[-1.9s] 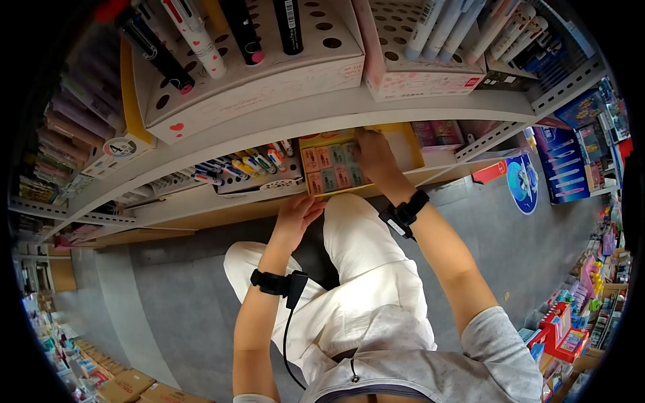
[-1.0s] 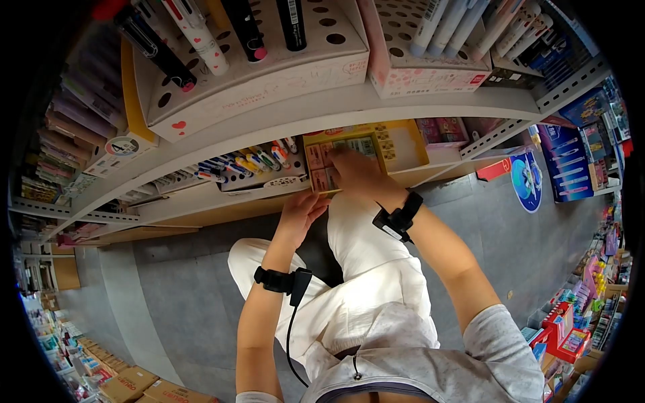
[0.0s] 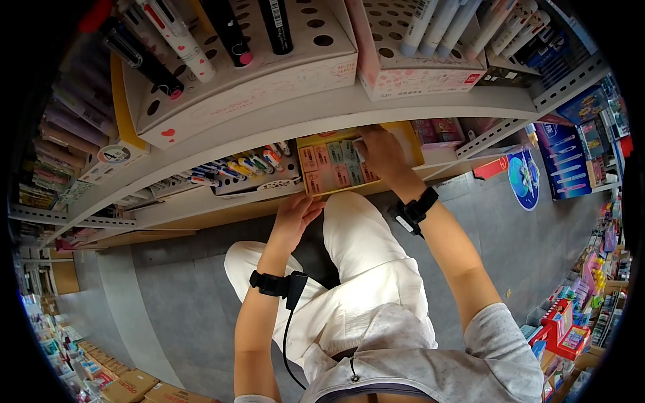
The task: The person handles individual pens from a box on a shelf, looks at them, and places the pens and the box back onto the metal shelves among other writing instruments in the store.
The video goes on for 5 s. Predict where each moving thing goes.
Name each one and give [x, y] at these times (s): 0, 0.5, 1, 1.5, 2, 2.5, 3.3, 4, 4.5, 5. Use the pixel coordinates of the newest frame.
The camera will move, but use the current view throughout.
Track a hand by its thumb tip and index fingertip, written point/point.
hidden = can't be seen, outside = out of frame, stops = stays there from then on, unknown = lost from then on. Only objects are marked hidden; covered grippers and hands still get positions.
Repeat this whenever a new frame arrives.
small pink eraser: [308, 159] [308, 159] [307, 160] [308, 162] [312, 164] [323, 178] [324, 177] hidden hidden hidden
right hand: [357, 143]/[358, 134] [343, 154]/[339, 143] [312, 171]/[307, 152] [314, 169]/[307, 153] [316, 168]/[315, 154] [331, 180]/[323, 165] [327, 177]/[321, 165] [321, 176]/[321, 168] [317, 179]/[317, 171] [329, 170]/[317, 163]

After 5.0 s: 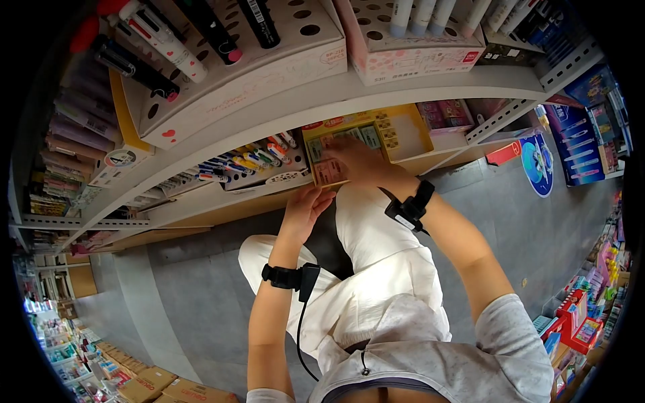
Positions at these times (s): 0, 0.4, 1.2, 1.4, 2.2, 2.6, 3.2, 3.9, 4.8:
small green eraser: [314, 150] [314, 150] [314, 150] [314, 150] [314, 150] [314, 150] [317, 150] hidden [323, 141]
right hand: [337, 160]/[324, 154] [340, 161]/[332, 154] [336, 159]/[347, 159] [338, 159]/[352, 159] [338, 173]/[338, 157] [341, 167]/[337, 154] [323, 161]/[321, 144] [322, 160]/[323, 142] [324, 144]/[326, 129]

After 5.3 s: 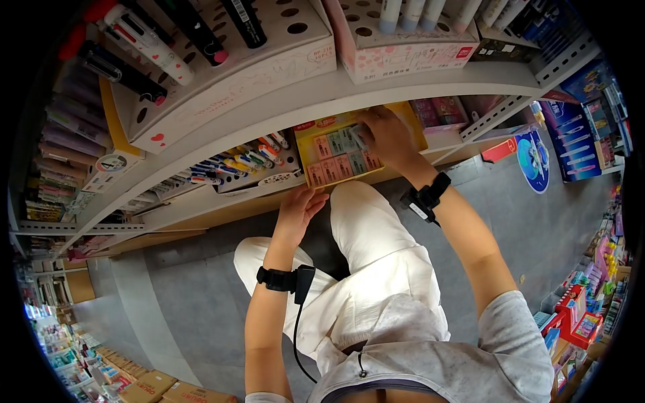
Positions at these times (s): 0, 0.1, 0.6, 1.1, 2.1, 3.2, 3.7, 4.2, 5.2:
bunch of green erasers: [358, 163] [358, 163] [358, 163] [356, 162] [357, 163] [330, 186] [319, 194] [324, 195] [318, 195]
right hand: [362, 126]/[361, 117] [365, 128]/[362, 118] [367, 157]/[359, 149] [366, 162]/[361, 150] [368, 167]/[366, 157] [344, 172]/[338, 150] [371, 147]/[360, 122] [371, 154]/[366, 131] [354, 149]/[345, 128]

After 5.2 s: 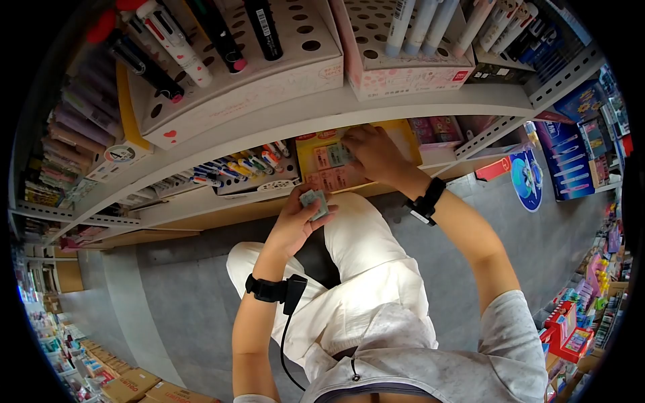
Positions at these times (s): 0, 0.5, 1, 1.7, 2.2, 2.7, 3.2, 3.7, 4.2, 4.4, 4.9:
bunch of green erasers: [314, 204] [313, 207] [313, 207] [315, 217] [315, 215] [318, 212] [319, 212] [318, 212] [311, 213] stops
small pink eraser: hidden hidden hidden [347, 154] [346, 154] [347, 152] [354, 170] [357, 174] hidden hidden hidden
left hand: [317, 197]/[315, 182] [312, 201]/[312, 186] [312, 194]/[314, 187] [320, 209]/[312, 184] [323, 209]/[312, 185] [326, 207]/[316, 183] [327, 206]/[319, 184] [325, 207]/[319, 184] [316, 207]/[316, 189] stops
right hand: [352, 161]/[344, 141] [351, 169]/[345, 142] [344, 179]/[339, 146] [358, 165]/[348, 146] [353, 164]/[348, 147] [353, 157]/[344, 136] [361, 177]/[350, 162] [359, 151]/[348, 145] [335, 157]/[328, 151] [338, 159]/[332, 151] [331, 160]/[323, 151]

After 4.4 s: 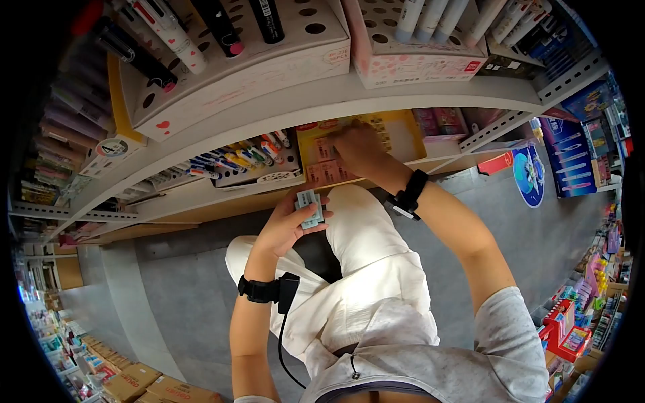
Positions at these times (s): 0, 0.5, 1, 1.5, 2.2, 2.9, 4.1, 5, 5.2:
bunch of green erasers: [309, 209] [311, 206] [312, 207] [310, 208] [304, 208] [304, 206] [325, 203] [302, 200] [308, 195]
small green eraser: hidden hidden hidden [333, 146] [317, 175] stops
small green eraser: hidden hidden hidden hidden [363, 141] hidden hidden [326, 173] [326, 173]
left hand: [314, 202]/[313, 185] [317, 200]/[313, 178] [318, 201]/[314, 177] [316, 202]/[311, 179] [305, 200]/[308, 185] [299, 197]/[308, 185] [327, 194]/[328, 178] [290, 187]/[303, 172] [298, 183]/[308, 167]
right hand: [340, 150]/[334, 141] [333, 151]/[324, 142] [325, 158]/[313, 146] [328, 153]/[323, 140] [319, 169]/[316, 156] [367, 142]/[363, 137] [363, 137]/[356, 123] [324, 162]/[325, 149] [323, 191]/[317, 172]

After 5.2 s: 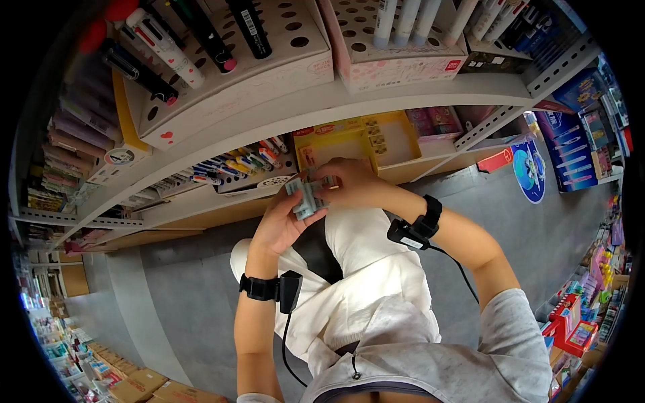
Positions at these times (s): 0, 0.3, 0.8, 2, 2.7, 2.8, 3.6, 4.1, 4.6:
bunch of green erasers: [305, 197] [310, 199] [297, 206] [313, 198] [308, 209] [306, 212] [303, 214] [310, 206] [327, 204]
small green eraser: hidden [327, 196] [338, 172] [338, 172] [338, 172] [338, 172] [338, 172] [338, 172] hidden
left hand: [296, 186]/[305, 171] [304, 188]/[314, 175] [295, 193]/[307, 184] [313, 195]/[320, 178] [312, 209]/[312, 188] [310, 213]/[310, 191] [306, 213]/[305, 195] [310, 213]/[310, 186] [332, 214]/[328, 183]
right hand: [320, 193]/[313, 176] [327, 188]/[325, 182] [336, 160]/[339, 156] [351, 150]/[349, 144] [352, 155]/[345, 151] [354, 158]/[345, 156] [355, 169]/[356, 162] [360, 171]/[352, 158] [335, 199]/[334, 190]

